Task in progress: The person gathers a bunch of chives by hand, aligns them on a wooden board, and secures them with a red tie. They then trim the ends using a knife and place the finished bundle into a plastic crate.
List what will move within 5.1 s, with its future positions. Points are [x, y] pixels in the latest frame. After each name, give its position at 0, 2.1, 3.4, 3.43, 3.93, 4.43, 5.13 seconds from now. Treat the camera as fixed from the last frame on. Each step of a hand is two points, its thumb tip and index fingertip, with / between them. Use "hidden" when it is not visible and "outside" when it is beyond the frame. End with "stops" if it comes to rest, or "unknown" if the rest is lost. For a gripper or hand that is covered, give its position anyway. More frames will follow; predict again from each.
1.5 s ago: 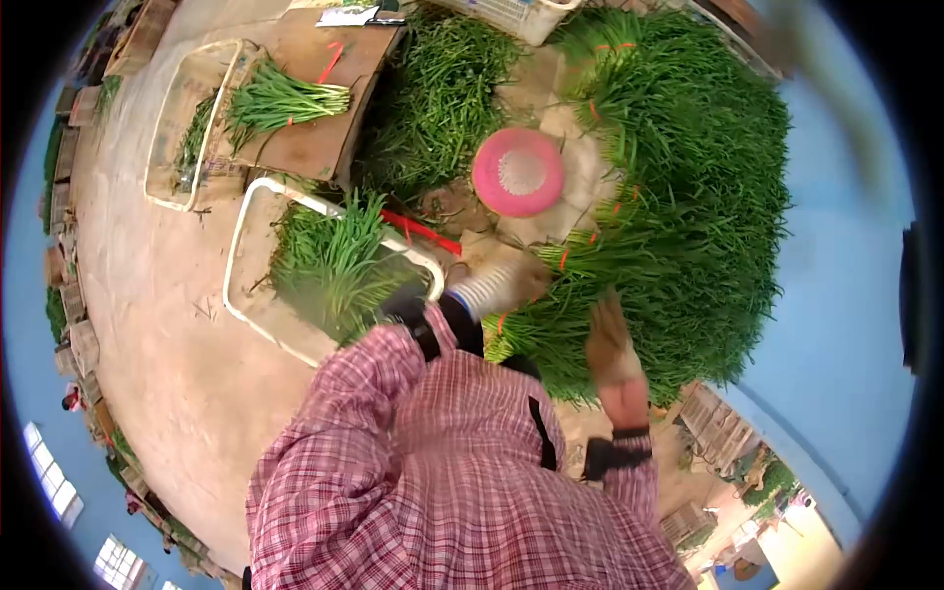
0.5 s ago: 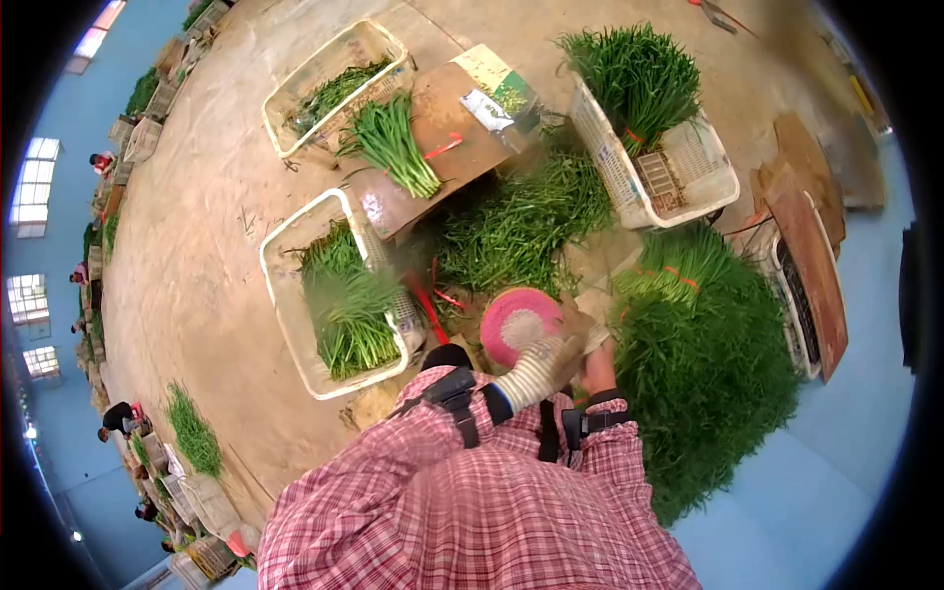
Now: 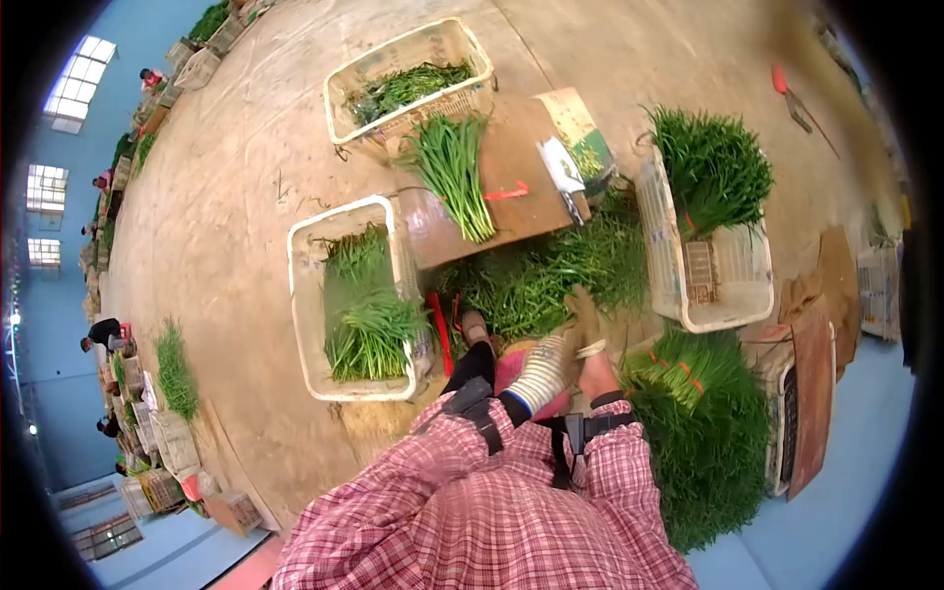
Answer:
left hand: [583, 352]/[579, 338] [543, 312]/[538, 314] [552, 306]/[544, 299] [550, 304]/[543, 298] [559, 307]/[558, 303] [523, 299]/[548, 277] [468, 207]/[459, 203]
right hand: [586, 310]/[574, 295] [538, 248]/[522, 247] [551, 250]/[544, 241] [551, 250]/[543, 240] [541, 248]/[538, 234] [559, 250]/[533, 246] [479, 212]/[481, 201]

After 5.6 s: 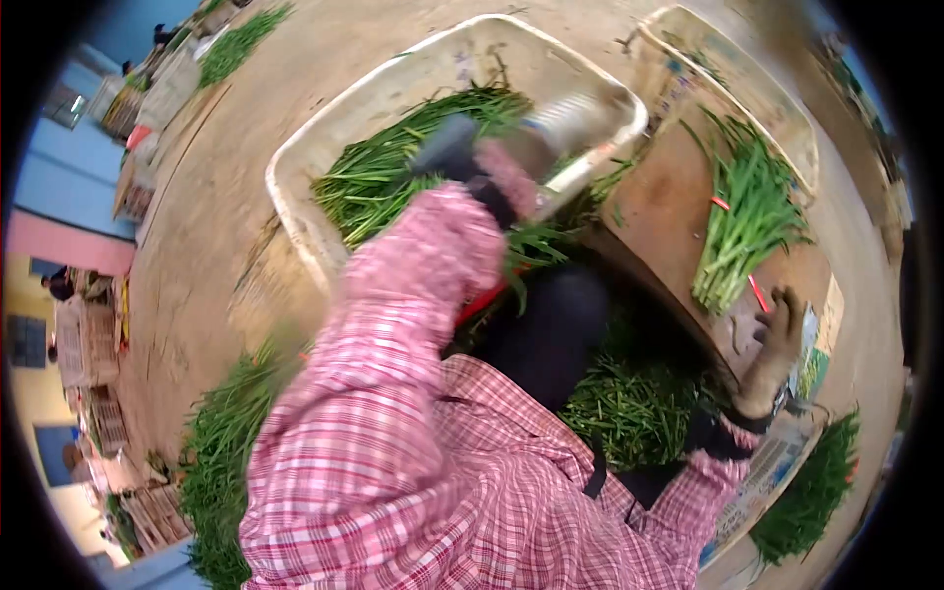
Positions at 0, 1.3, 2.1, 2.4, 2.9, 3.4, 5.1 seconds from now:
bunch of green chives: hidden [424, 233] [750, 76] [783, 458] [860, 413] [866, 319] [803, 320]
left hand: [605, 109]/[612, 100] [398, 152]/[421, 160] unknown
right hand: [780, 291]/[779, 276] [437, 193]/[424, 180] unknown

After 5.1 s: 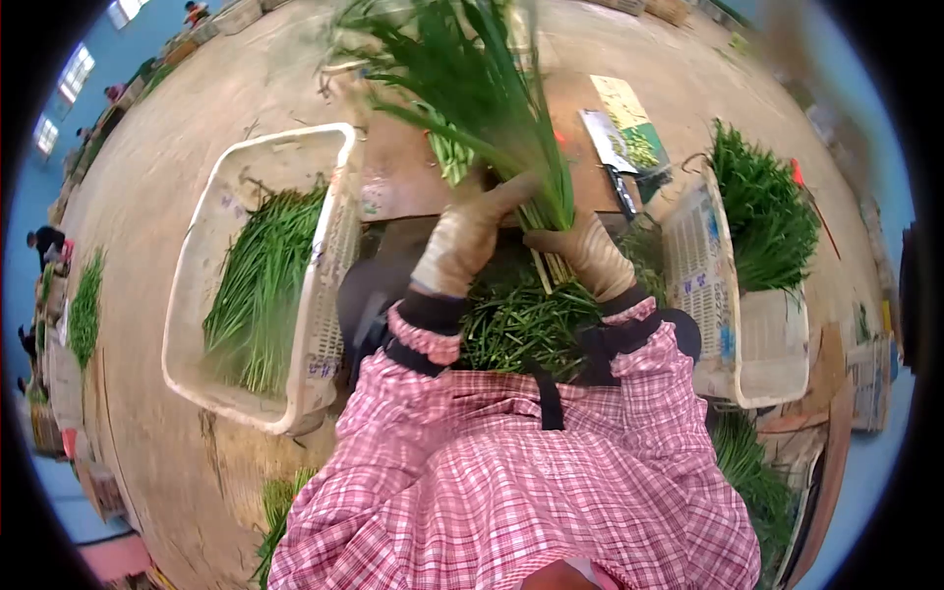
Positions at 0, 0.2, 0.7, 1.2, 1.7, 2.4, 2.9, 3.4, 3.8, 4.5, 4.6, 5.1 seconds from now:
bunch of green chives: [494, 118] [562, 156] [560, 159] [501, 138] [538, 163] [437, 121] [394, 140] [354, 160] [357, 160] [345, 195] [347, 181] [504, 108]
left hand: [526, 183]/[517, 152] [538, 199]/[548, 180] [589, 198]/[604, 190] [542, 177]/[549, 181] [561, 224]/[564, 215] [497, 135]/[507, 133] [461, 134]/[470, 132] [419, 155]/[445, 143] [424, 172]/[437, 158] [427, 198]/[441, 184] [432, 182]/[443, 162] [476, 80]/[458, 79]
right hand: [524, 231]/[532, 203] [574, 238]/[559, 227] [619, 220]/[617, 213] [692, 254]/[677, 244] [584, 128]/[584, 122] [579, 210]/[593, 168] [594, 198]/[593, 187] [547, 205]/[554, 198] [535, 214]/[534, 201] [469, 235]/[476, 185] [481, 238]/[490, 210] [496, 142]/[491, 145]

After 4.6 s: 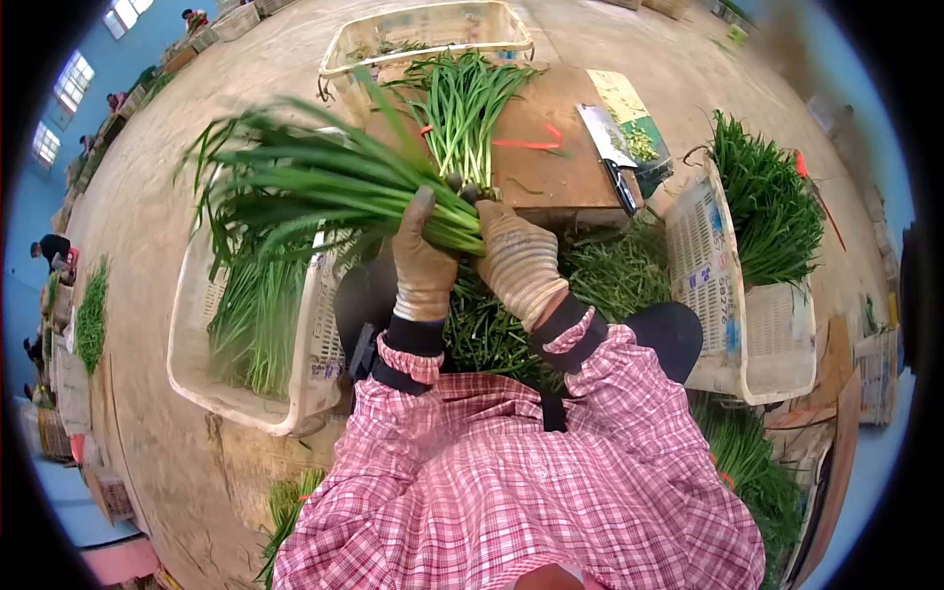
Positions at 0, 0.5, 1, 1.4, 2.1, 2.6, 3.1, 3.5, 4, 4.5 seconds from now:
bunch of green chives: [342, 184] [499, 101] [506, 114] [500, 106] [521, 129] [472, 104] stops
left hand: [421, 184]/[434, 164] [470, 77]/[452, 77] [483, 138]/[476, 114] [513, 142]/[514, 114] [512, 141]/[507, 108] [470, 146]/[442, 131] [229, 263]/[230, 255] [261, 370]/[240, 363] [265, 375]/[246, 354] [237, 387]/[239, 384]
right hand: [476, 239]/[485, 210] [492, 140]/[487, 144] [500, 147]/[509, 153] [516, 154]/[530, 160] [556, 129]/[559, 142] [552, 167]/[557, 157] [520, 301]/[522, 284] [384, 246]/[382, 233] [328, 231]/[326, 220] [311, 229]/[311, 221]

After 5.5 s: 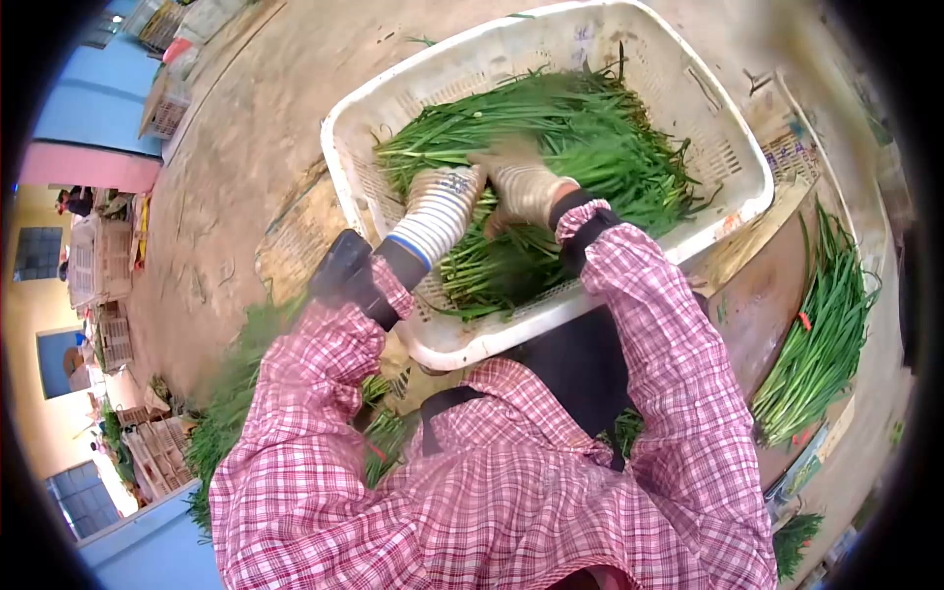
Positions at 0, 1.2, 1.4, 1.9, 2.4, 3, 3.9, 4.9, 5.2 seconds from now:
bunch of green chives: [546, 174] [604, 199] [681, 145] [645, 182] [655, 353] [668, 435] [676, 401] [673, 410] [672, 410]
left hand: [464, 186]/[466, 176] [600, 142]/[610, 131] [561, 85]/[557, 81] [728, 290]/[718, 43] [628, 460]/[663, 417] [654, 525]/[675, 493] [668, 471]/[723, 458] [692, 454]/[719, 471] [696, 455]/[718, 470]
right hand: [492, 209]/[478, 155] [613, 141]/[630, 109] [759, 46]/[751, 26] unknown

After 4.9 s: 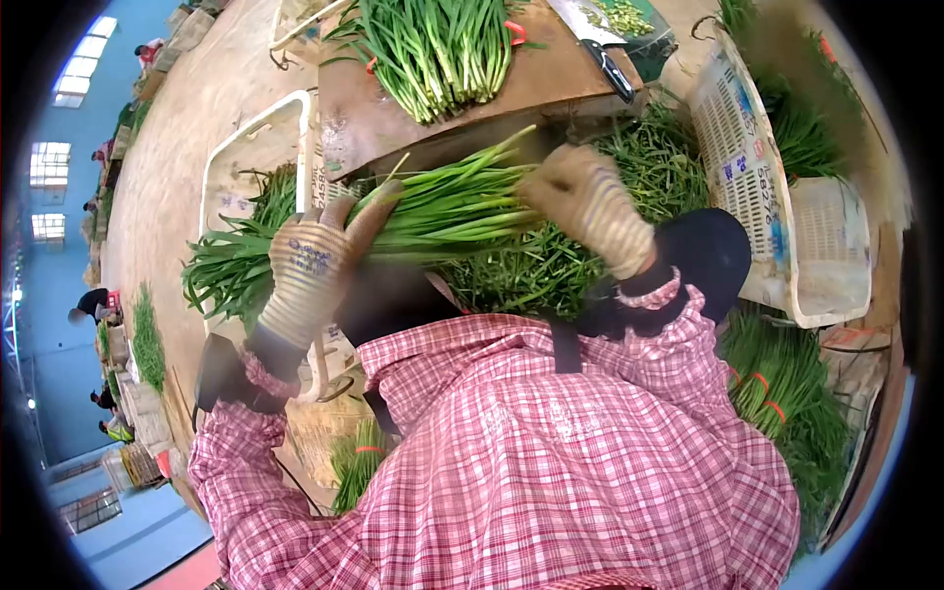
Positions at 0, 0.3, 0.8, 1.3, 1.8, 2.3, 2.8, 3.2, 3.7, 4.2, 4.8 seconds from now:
bunch of green chives: [395, 221] [398, 221] [397, 205] [396, 197] [410, 252] [381, 243] [361, 229] [377, 246] [333, 286] [390, 281] [427, 277]
cleaver with black handle: [593, 35] [593, 35] [593, 35] [593, 35] [593, 35] [593, 35] [593, 35] [593, 35] [587, 33] [547, 32] [547, 32]
left hand: [343, 230]/[384, 187] [349, 225]/[387, 188] [339, 221]/[379, 177] [334, 209]/[373, 171] [384, 247]/[442, 215] [326, 251]/[357, 204] [366, 280]/[381, 258] [380, 293]/[400, 273] [333, 325]/[358, 300] [398, 319]/[409, 301] [424, 325]/[427, 296]
right hand: [534, 181]/[540, 177] [550, 190]/[555, 186] [529, 185]/[524, 179] [563, 176]/[553, 173] [554, 121]/[533, 99] [555, 158]/[557, 153] [535, 147]/[520, 129] [557, 131]/[554, 135] [586, 130]/[595, 111] [516, 141]/[511, 129] [491, 186]/[473, 159]

